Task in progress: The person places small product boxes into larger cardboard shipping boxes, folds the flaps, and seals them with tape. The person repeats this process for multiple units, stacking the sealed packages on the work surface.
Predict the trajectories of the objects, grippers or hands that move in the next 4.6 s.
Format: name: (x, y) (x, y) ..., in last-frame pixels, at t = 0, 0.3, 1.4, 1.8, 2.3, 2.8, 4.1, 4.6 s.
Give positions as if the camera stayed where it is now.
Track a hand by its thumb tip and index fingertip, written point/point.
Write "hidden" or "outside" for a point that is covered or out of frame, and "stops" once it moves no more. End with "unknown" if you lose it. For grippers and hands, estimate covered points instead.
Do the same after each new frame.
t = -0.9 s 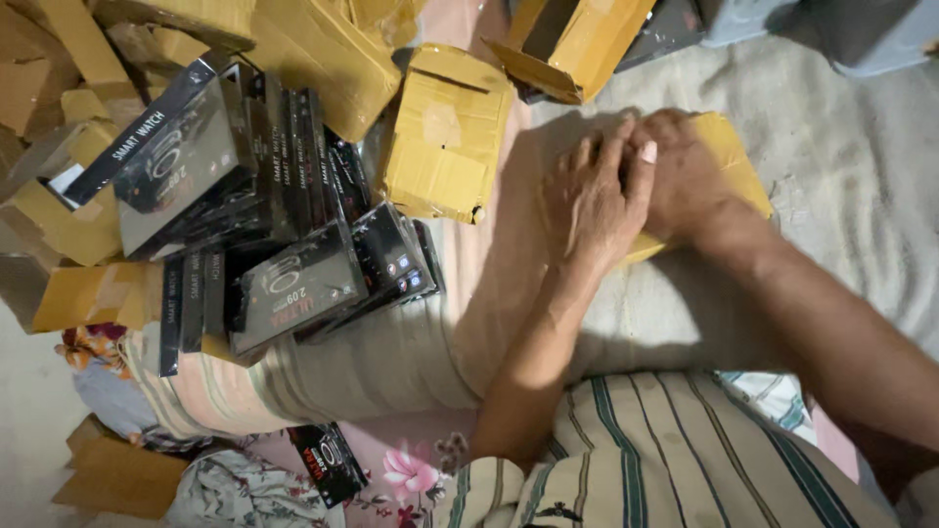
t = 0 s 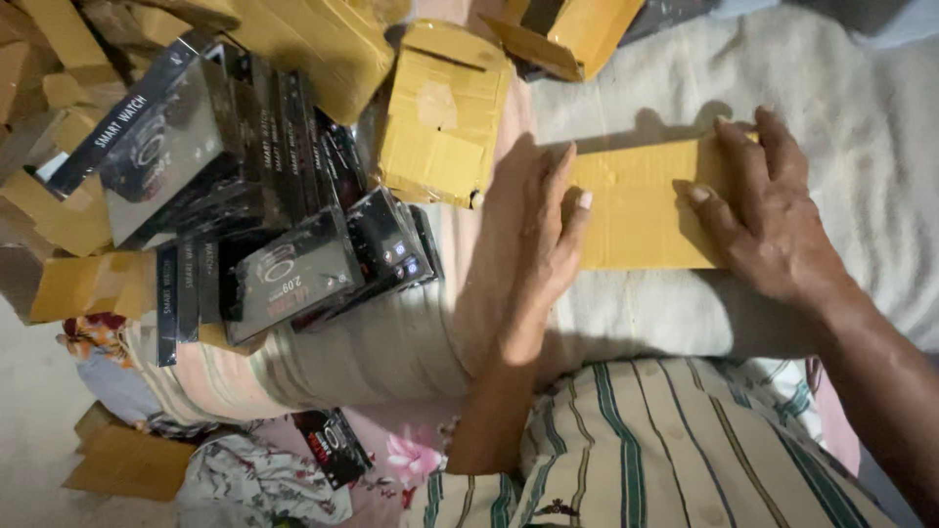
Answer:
sealed yellow cardboard box: (668, 205) (662, 201) (660, 183) outside outside outside hidden hidden
open yellow cardboard box: (565, 29) (565, 29) (565, 29) (565, 29) outside (625, 217) (646, 276) (641, 281)
black Ultra smartwatch box: (672, 13) (672, 13) (672, 13) (672, 13) (672, 13) outside (798, 125) (590, 208)
left hand: (586, 193)/(572, 147) (608, 250)/(591, 203) (525, 206)/(562, 187) (640, 132)/(630, 116) (589, 84)/(573, 63) (578, 271)/(558, 293) (624, 304)/(573, 168) (599, 292)/(562, 199)
right hand: (691, 191)/(721, 125) (639, 267)/(654, 191) (740, 159)/(731, 131) (465, 441)/(434, 422) (710, 230)/(680, 212) (631, 42)/outside (713, 235)/(695, 123) (656, 291)/(647, 194)

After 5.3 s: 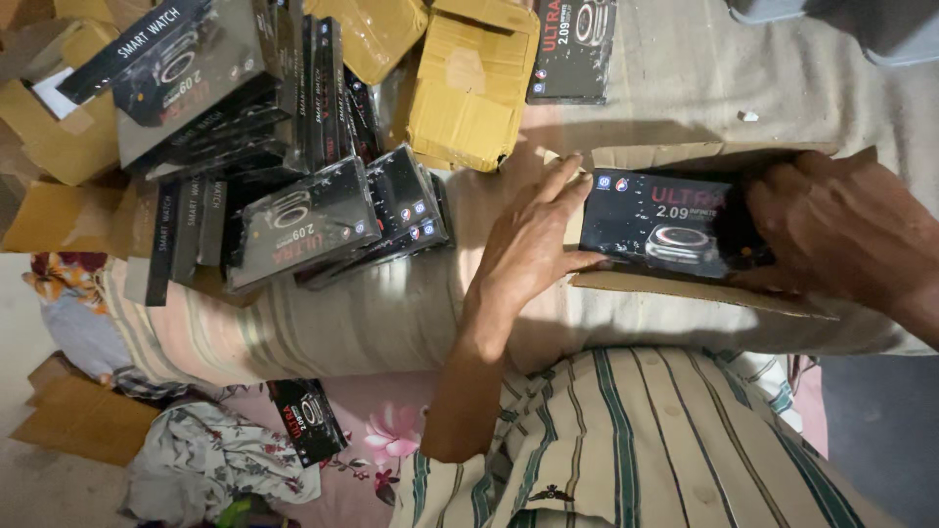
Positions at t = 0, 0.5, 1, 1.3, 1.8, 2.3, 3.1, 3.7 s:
open yellow cardboard box: (697, 227) (699, 235) (690, 253) (688, 249) (695, 237) (699, 235) (685, 243) (699, 274)
black Ultra smartwatch box: (675, 223) (675, 228) (675, 255) (677, 253) (677, 247) (683, 239) (651, 234) (653, 261)
left hand: (600, 263)/(585, 177) (611, 250)/(586, 172) (582, 215)/(590, 182) (580, 220)/(583, 167) (575, 224)/(595, 171) (585, 229)/(594, 198) (553, 239)/(561, 271) (546, 258)/(568, 229)
right hand: (747, 264)/(798, 207) (725, 276)/(761, 201) (720, 259)/(709, 206) (706, 254)/(711, 214) (709, 210)/(725, 213) (811, 214)/(861, 158) (626, 258)/(632, 175) (671, 252)/(668, 239)

